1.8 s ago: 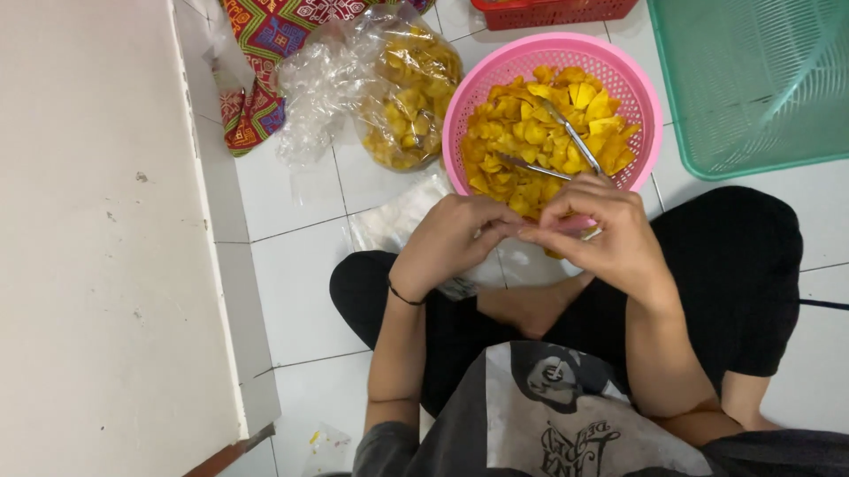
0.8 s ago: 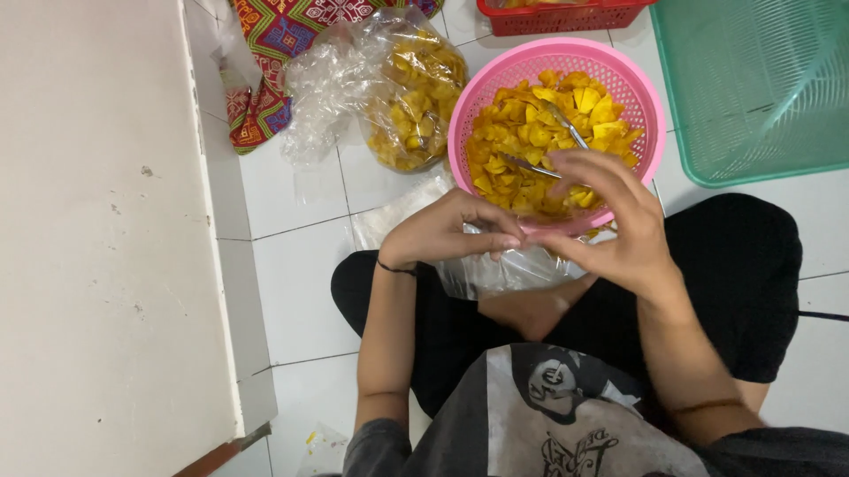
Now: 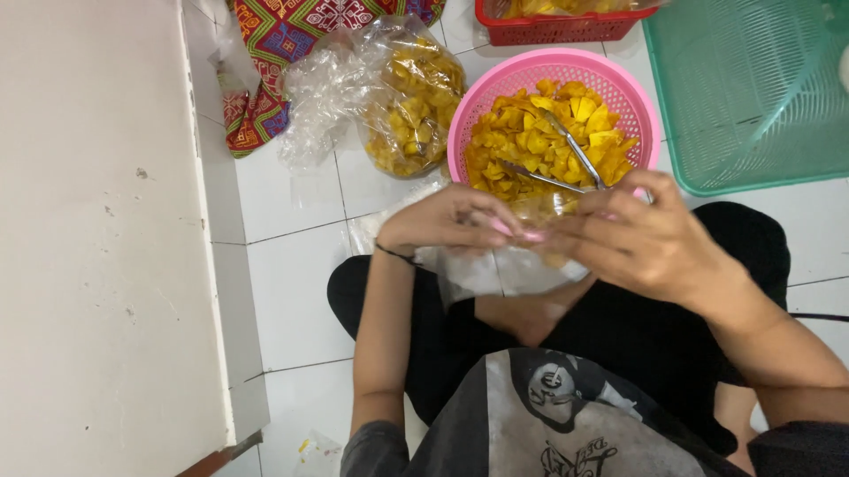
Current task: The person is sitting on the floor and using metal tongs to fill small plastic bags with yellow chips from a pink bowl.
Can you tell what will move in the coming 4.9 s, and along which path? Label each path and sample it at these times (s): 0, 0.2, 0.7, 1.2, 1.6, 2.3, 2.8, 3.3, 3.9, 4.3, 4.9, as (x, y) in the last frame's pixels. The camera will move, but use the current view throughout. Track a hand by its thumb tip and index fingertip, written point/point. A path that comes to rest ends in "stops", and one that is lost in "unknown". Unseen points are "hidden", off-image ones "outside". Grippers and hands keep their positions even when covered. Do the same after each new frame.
small clear plastic bag: (520, 245) (526, 217) (488, 154) (467, 192) (468, 196) (468, 199) (475, 186) (475, 181) (484, 196) stops
left hand: (499, 244)/(516, 229) (437, 225)/(446, 218) (391, 191)/(343, 172) (447, 176)/(424, 138) (438, 182)/(409, 135) (452, 183)/(444, 125) (486, 186)/(462, 124) (482, 176)/(468, 132) (452, 175)/(458, 140) (472, 168)/(471, 126) (442, 177)/(452, 139)
right hand: (556, 236)/(544, 235) (599, 240)/(603, 244) (549, 201)/(545, 198) (524, 243)/(502, 232) (561, 259)/(519, 223) (551, 279)/(517, 238) (532, 288)/(513, 223) (528, 299)/(508, 228) (529, 304)/(508, 233) (537, 307)/(518, 233) (542, 309)/(514, 234)

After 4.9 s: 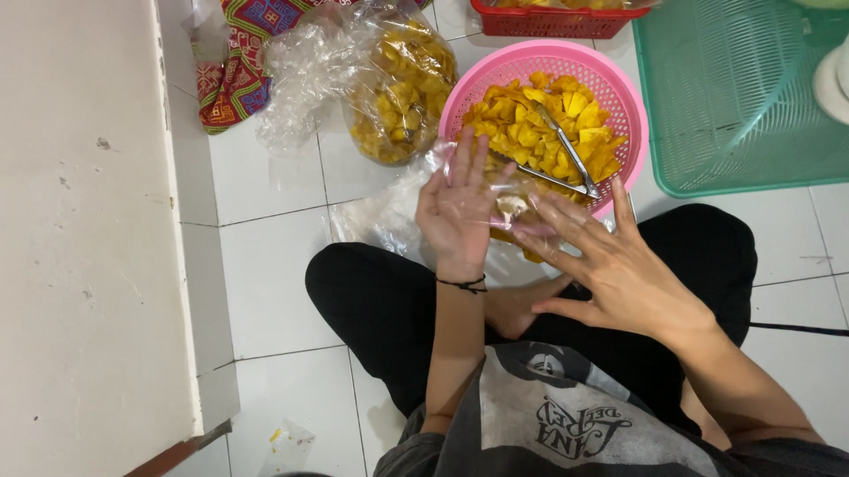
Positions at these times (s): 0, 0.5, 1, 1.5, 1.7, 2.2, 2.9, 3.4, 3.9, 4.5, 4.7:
small clear plastic bag: (484, 196) (484, 176) (462, 172) (440, 119) (438, 103) (454, 123) (453, 126) (451, 131) (451, 138) stops
metal tongs: (557, 162) (557, 162) (557, 162) (557, 162) (557, 162) (561, 159) (603, 148) (640, 152) (642, 147) (638, 148) (669, 150)
left hand: (441, 173)/(454, 135) (482, 188)/(461, 123) (457, 179)/(441, 123) (427, 127)/(409, 74) (444, 107)/(414, 66) (424, 106)/(396, 74) (422, 109)/(397, 74) (423, 118)/(398, 91) (424, 122)/(397, 96) (423, 126)/(398, 96) (430, 128)/(403, 103)
right hand: (540, 309)/(517, 233) (530, 306)/(513, 228) (512, 290)/(493, 222) (485, 239)/(469, 153) (483, 218)/(468, 136) (555, 147)/(570, 97) (617, 151)/(637, 75) (677, 100)/(673, 85) (679, 98)/(666, 81) (685, 95)/(662, 83) (698, 120)/(706, 98)

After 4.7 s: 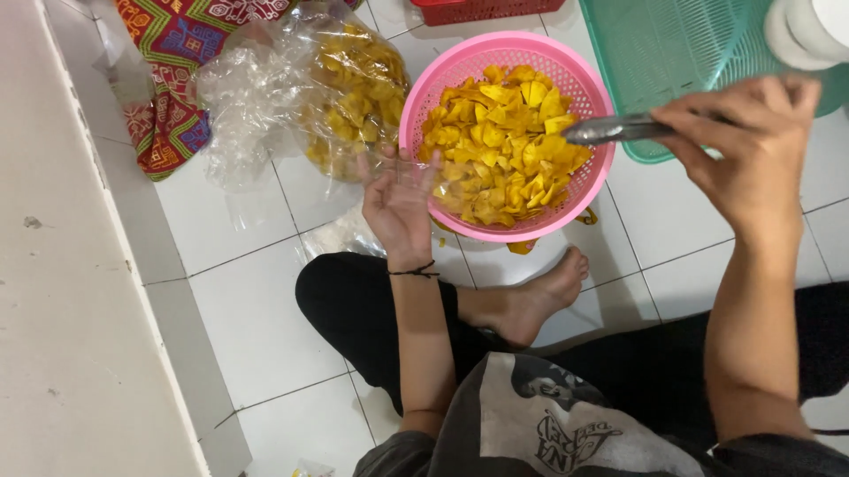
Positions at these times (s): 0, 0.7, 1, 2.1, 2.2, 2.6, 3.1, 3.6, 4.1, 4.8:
small clear plastic bag: (418, 179) (464, 176) (459, 171) (441, 186) (442, 184) (444, 179) (462, 174) (462, 166) (441, 162) (433, 166)
metal tongs: (630, 127) (533, 173) (578, 156) (618, 118) (624, 121) (619, 153) (551, 167) (505, 167) (557, 149) (521, 134)
small yellow chip: (557, 135) (461, 174) (438, 181) (410, 192) (415, 190) (416, 187) (433, 180) hidden hidden hidden
large yellow chip: hidden hidden hidden (550, 114) (551, 115) (532, 156) (471, 175) (427, 165) (418, 170) (402, 175)
left hand: (390, 176)/(357, 147) (436, 162)/(396, 128) (437, 165)/(393, 133) (406, 179)/(366, 154) (409, 177)/(369, 157) (410, 172)/(369, 152) (423, 161)/(391, 138) (434, 148)/(441, 125) (381, 153)/(389, 134) (370, 164)/(376, 150)
right hand: (654, 131)/(658, 113) (562, 181)/(557, 162) (608, 164)/(609, 125) (652, 100)/(648, 97) (664, 109)/(656, 104) (655, 155)/(660, 146) (578, 168)/(577, 156) (526, 176)/(523, 168) (598, 164)/(596, 143) (547, 131)/(535, 127)

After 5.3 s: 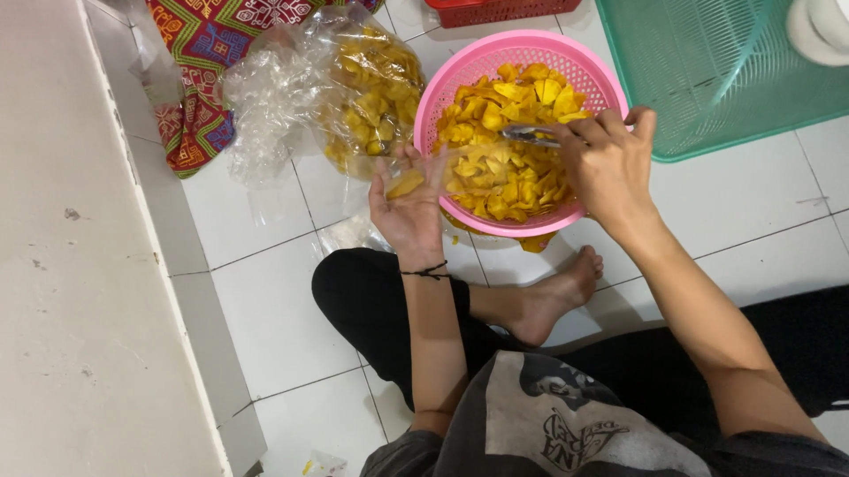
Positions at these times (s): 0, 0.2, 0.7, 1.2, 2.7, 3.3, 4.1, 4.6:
small clear plastic bag: (438, 172) (437, 172) (440, 174) (464, 179) (440, 162) stops
metal tongs: (540, 135) (556, 130) (619, 166) (557, 177) (643, 102) (608, 114) (638, 110) (622, 150)
large yellow chip: (405, 184) (402, 186) (410, 180) (442, 175) (384, 168) stops
yellow chip: hidden (505, 132) (527, 166) (480, 186) (423, 164) (411, 169) stops
yellow chip: hidden hidden hidden hidden hidden hidden (563, 101) (539, 151)
left hand: (376, 174)/(378, 160) (373, 175)/(377, 160) (385, 172)/(373, 143) (417, 158)/(422, 126) (406, 162)/(411, 131) (405, 166)/(409, 155) (405, 165)/(411, 147) (402, 169)/(407, 144)
right hand: (565, 131)/(553, 129) (586, 144)/(579, 116) (657, 171)/(662, 147) (593, 180)/(588, 157) (677, 125)/(688, 79) (641, 106)/(635, 97) (669, 117)/(676, 91) (679, 132)/(673, 142)

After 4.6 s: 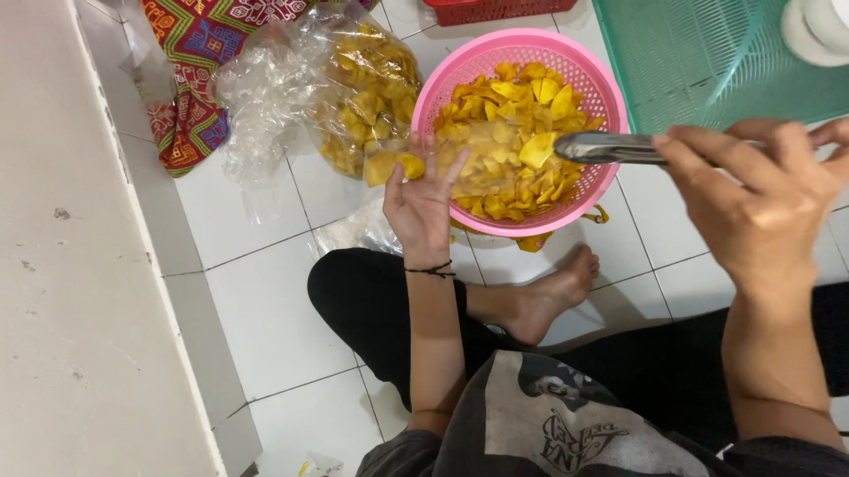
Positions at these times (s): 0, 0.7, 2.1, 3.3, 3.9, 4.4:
small clear plastic bag: (442, 162) (460, 159) (438, 161) (457, 163) (454, 159) (427, 155)
metal tongs: (621, 148) (513, 165) (602, 154) (562, 157) (533, 142) (620, 106)
large yellow chip: (381, 168) (407, 155) (375, 171) (397, 157) (394, 156) (365, 169)
yellow chip: (537, 150) (444, 168) (410, 174) (434, 169) (429, 169) (397, 176)
yellow chip: hidden hidden hidden (482, 166) (456, 159) (420, 162)
left hand: (400, 168)/(405, 142) (429, 158)/(426, 151) (390, 172)/(401, 146) (412, 166)/(418, 133) (413, 164)/(422, 141) (380, 171)/(395, 141)
right hand: (678, 130)/(672, 140) (550, 157)/(540, 159) (629, 147)/(621, 134) (593, 164)/(597, 136) (564, 143)/(559, 117) (652, 99)/(650, 76)

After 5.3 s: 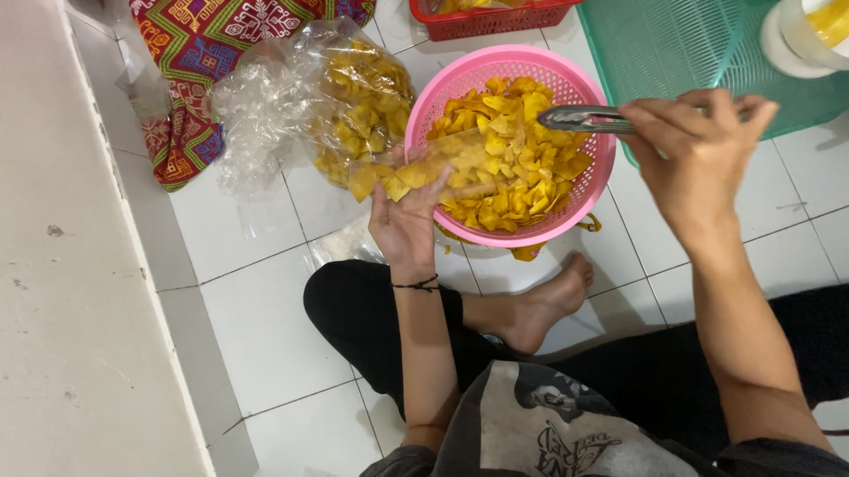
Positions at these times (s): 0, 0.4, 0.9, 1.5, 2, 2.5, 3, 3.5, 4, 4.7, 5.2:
small clear plastic bag: (424, 168) (433, 166) (454, 174) (431, 165) (416, 159) (408, 157) stops
metal tongs: (597, 119) (605, 168) (541, 170) (581, 132) (533, 159) (486, 164) (486, 160) (475, 165) (479, 166) (497, 125) (500, 123)
large yellow chip: (363, 182) (373, 175) (397, 163) (370, 168) (355, 173) (347, 175) stops
yellow chip: (535, 113) (518, 177) (470, 176) (428, 171) (410, 169) (401, 171) stops
left hand: (377, 185)/(393, 157) (382, 184)/(410, 166) (414, 176)/(424, 162) (391, 179)/(402, 166) (376, 180)/(381, 170) (362, 174)/(364, 159) (363, 178)/(366, 166) (364, 176)/(367, 161) (364, 178)/(366, 163) (363, 179)/(363, 158) (362, 181)/(368, 155)
right hand: (620, 120)/(625, 102) (649, 160)/(657, 141) (575, 156)/(569, 150) (616, 131)/(627, 105) (563, 161)/(547, 146) (504, 162)/(494, 159) (500, 155)/(495, 153) (485, 173)/(480, 158) (493, 170)/(491, 159) (513, 130)/(508, 118) (520, 120)/(509, 109)

